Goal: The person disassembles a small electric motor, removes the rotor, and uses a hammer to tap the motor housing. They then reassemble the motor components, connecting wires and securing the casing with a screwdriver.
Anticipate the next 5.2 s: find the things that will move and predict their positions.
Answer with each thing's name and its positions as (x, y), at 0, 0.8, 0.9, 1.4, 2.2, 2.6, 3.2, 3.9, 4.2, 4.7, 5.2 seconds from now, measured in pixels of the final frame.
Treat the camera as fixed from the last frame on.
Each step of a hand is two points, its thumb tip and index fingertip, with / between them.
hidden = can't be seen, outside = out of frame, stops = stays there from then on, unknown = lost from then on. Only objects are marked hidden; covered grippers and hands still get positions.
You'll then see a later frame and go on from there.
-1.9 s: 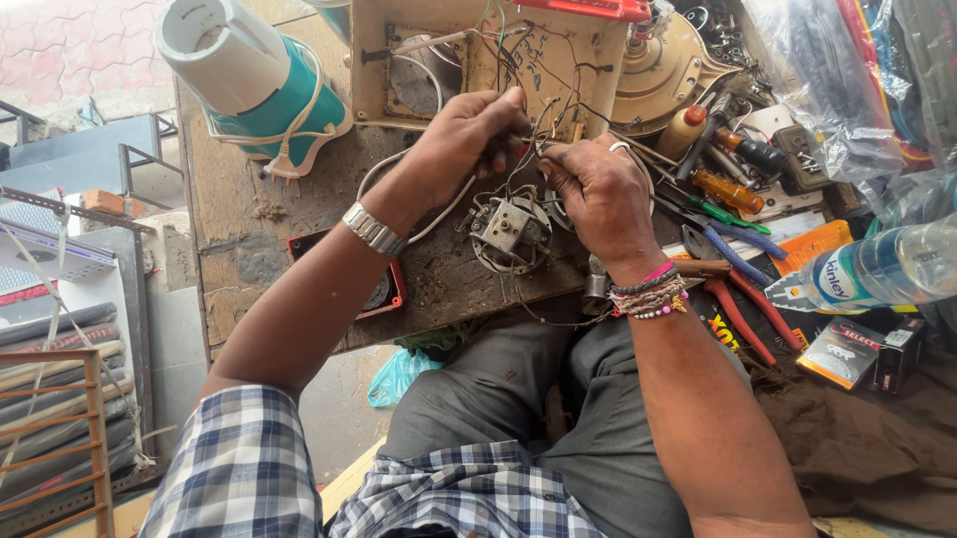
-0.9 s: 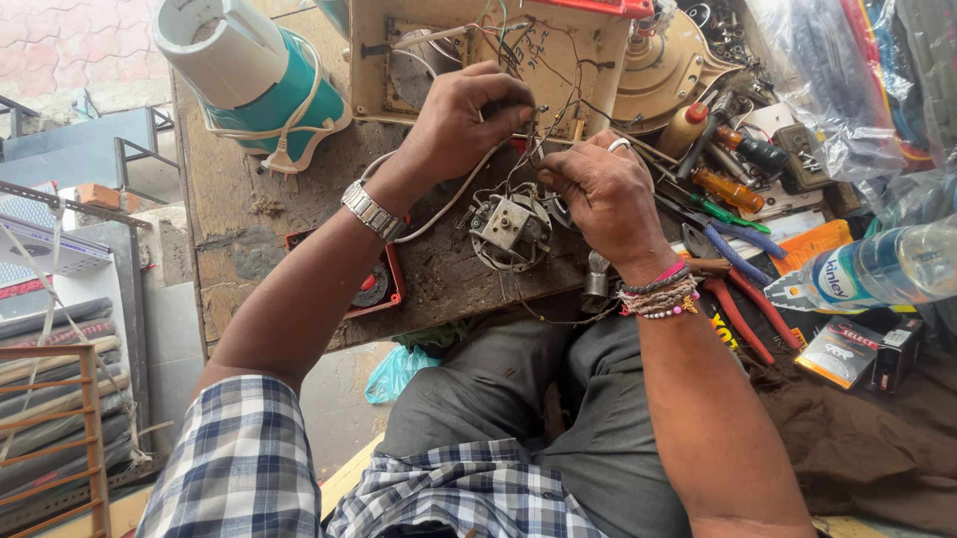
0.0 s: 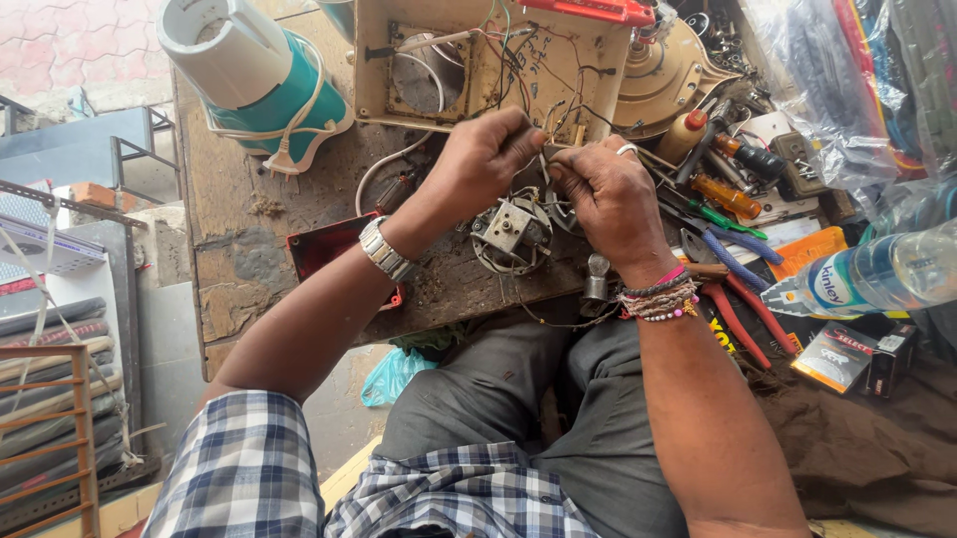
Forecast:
black plastic fan impeller: hidden hidden hidden hidden hidden (550, 241) (631, 195) (620, 200) (619, 201) (727, 149) (680, 185)
red square plastic box: (344, 265) (344, 265) (344, 265) (344, 265) (344, 265) (344, 265) (344, 265) (290, 279) (281, 282) stops
left hand: (541, 136)/(519, 150) (502, 94)/(490, 127) (509, 112)/(500, 129) (473, 71)/(467, 117) outside (383, 78)/(369, 82) (401, 203)/(339, 126) (343, 225)/(310, 193) (419, 208)/(391, 176) (471, 267)/(462, 245) (501, 277)/(458, 217)
right hand: (549, 171)/(554, 159) (546, 181)/(553, 167) (545, 179)/(553, 166) (549, 174)/(554, 161) (486, 251)/(507, 220) (528, 228)/(540, 185) (605, 185)/(630, 148) (596, 187)/(606, 160) (595, 184)/(598, 161) (717, 156)/(721, 135) (654, 203)/(674, 174)

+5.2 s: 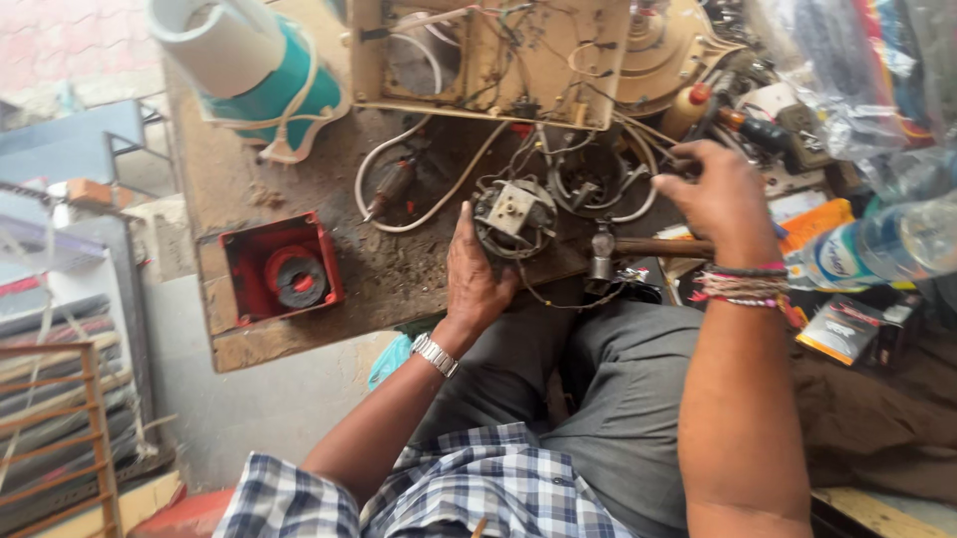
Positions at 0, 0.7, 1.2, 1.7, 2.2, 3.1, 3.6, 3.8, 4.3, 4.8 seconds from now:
motor rotor with copper windings: (395, 181) (395, 181) (395, 181) (395, 181) (414, 182) (513, 173) (534, 144) (530, 144) (532, 139) (520, 130)
black plastic fan impeller: (685, 164) (663, 165) (662, 171) (661, 172) (659, 175) (568, 176) (595, 166) (592, 166) (594, 166) (540, 182)
left hand: (505, 262)/(461, 201) (349, 176)/(331, 172) (348, 178)/(334, 168) (335, 159)/(332, 167) (420, 209)/(408, 198) (483, 200)/(495, 150) (451, 103)/(460, 108) (448, 100)/(458, 107) (458, 97)/(473, 90) (541, 161)/(461, 34)
right hand: (658, 184)/(679, 154) (640, 176)/(652, 148) (634, 181)/(647, 151) (633, 183)/(646, 150) (630, 187)/(643, 152) (542, 214)/(559, 135) (567, 195)/(595, 124) (559, 196)/(590, 123) (571, 186)/(591, 131) (611, 149)/(652, 99)

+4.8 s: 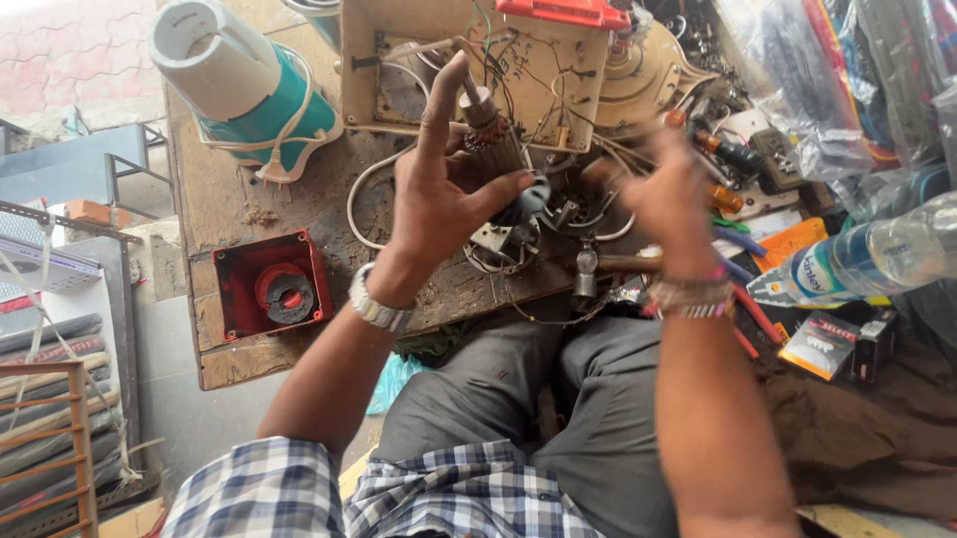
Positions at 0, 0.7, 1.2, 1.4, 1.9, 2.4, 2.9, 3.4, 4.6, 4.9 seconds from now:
motor rotor with copper windings: (498, 154) (496, 176) (545, 175) (546, 177) (551, 179) (552, 177) (548, 168) (549, 163) (635, 94) (691, 78)
black plastic fan impeller: (523, 202) (505, 228) (550, 224) (552, 225) (553, 226) (560, 222) (559, 212) (553, 216) (620, 159) (664, 146)
metal motor housing with wires: (499, 244) (499, 244) (499, 244) (499, 244) (499, 244) (499, 244) (499, 244) (499, 244) (499, 244) (512, 228)
small oil bottle with red cap: (671, 127) (720, 77) (700, 87) (676, 97) (667, 103) (726, 87) (674, 124) (653, 140) (685, 149) (685, 149)
left hand: (524, 182)/(445, 64) (515, 205)/(470, 95) (558, 215)/(522, 96) (558, 213)/(515, 94) (563, 219)/(520, 97) (566, 211)/(514, 84) (561, 201)/(506, 73) (564, 194)/(507, 63) (482, 158)/(452, 103) (519, 280)/(446, 221)
right hand: (593, 170)/(632, 122) (709, 66)/(756, 53) (689, 105)/(719, 65) (678, 117)/(686, 94) (678, 124)/(673, 100) (684, 106)/(735, 70) (655, 139)/(685, 112) (647, 162)/(672, 123) (672, 172)/(609, 123) (724, 158)/(649, 106)

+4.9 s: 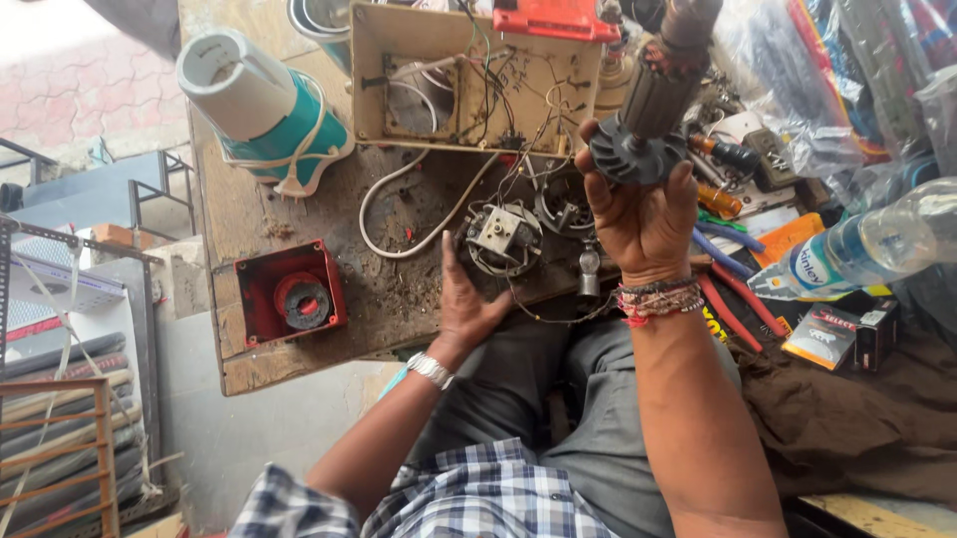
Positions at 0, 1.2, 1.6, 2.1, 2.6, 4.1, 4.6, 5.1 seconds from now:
motor rotor with copper windings: (661, 90) (556, 122) (579, 111) (596, 135) (603, 159) hidden hidden hidden
black plastic fan impeller: (637, 152) (567, 180) (581, 173) (592, 178) (602, 181) (615, 196) (600, 199) (588, 198)
metal motor housing with wires: (502, 238) outside outside (628, 9) (655, 38) (642, 79) (607, 86) (559, 95)
left hand: (514, 289)/(441, 234) outside outside (660, 105)/outside (670, 162)/outside (668, 177)/outside (602, 197)/outside (576, 198)/(565, 84)
right hand: (691, 160)/(622, 117) (606, 186)/(560, 142) (628, 173)/(567, 137) (643, 190)/(578, 146) (654, 189)/(594, 139) (639, 206)/(624, 151) (637, 204)/(603, 162) (615, 215)/(602, 150)

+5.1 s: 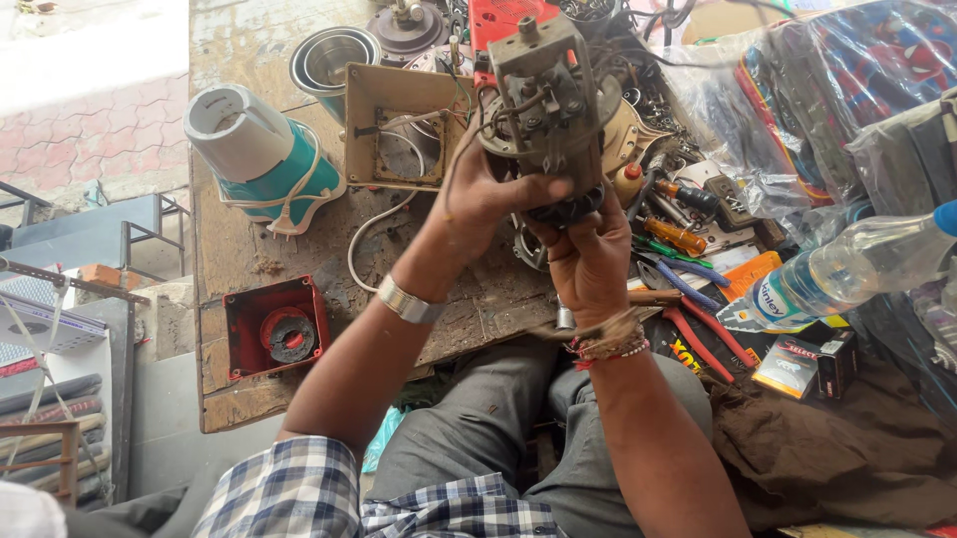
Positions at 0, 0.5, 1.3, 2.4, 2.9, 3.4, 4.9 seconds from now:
black plastic fan impeller: (568, 206) (544, 214) hidden hidden hidden hidden hidden
metal motor housing with wires: (544, 108) (541, 111) (503, 149) (517, 181) stops
left hand: (558, 193)/(549, 107) (567, 171)/(535, 125) (540, 188)/(477, 151) (548, 221)/(468, 176) (547, 218)/(471, 171) (547, 213)/(476, 172) (549, 214)/(492, 181)
right hand: (591, 218)/(580, 167) (584, 205)/(537, 201) (558, 212)/(580, 174) (567, 198)/(571, 190) (586, 195)/(587, 186) (608, 190)/(607, 186) (569, 199)/(574, 189)

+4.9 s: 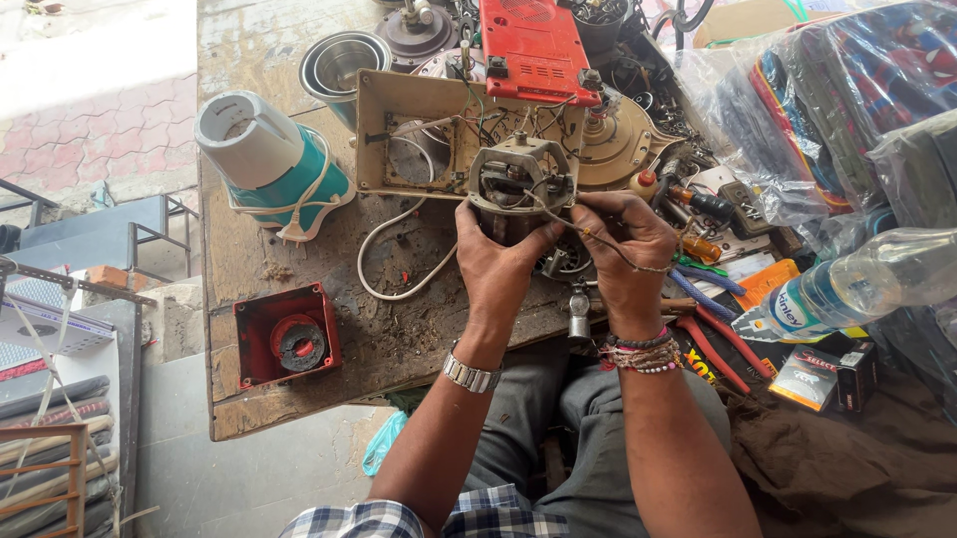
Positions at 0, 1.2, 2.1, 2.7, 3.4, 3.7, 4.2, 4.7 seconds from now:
metal motor housing with wires: (522, 187) (526, 196) (536, 200) (530, 200) (527, 204) (512, 197) (516, 198) (526, 195)
left hand: (558, 225)/(498, 190) (564, 234)/(505, 198) (575, 239)/(515, 201) (571, 236)/(509, 202) (565, 244)/(500, 203) (550, 234)/(490, 199) (555, 239)/(493, 200) (560, 239)/(480, 190)
right hand: (579, 210)/(584, 199) (611, 200)/(611, 190) (599, 203)/(617, 204) (577, 205)/(590, 192) (578, 213)/(586, 202) (566, 232)/(586, 203) (577, 219)/(585, 196) (591, 210)/(594, 197)

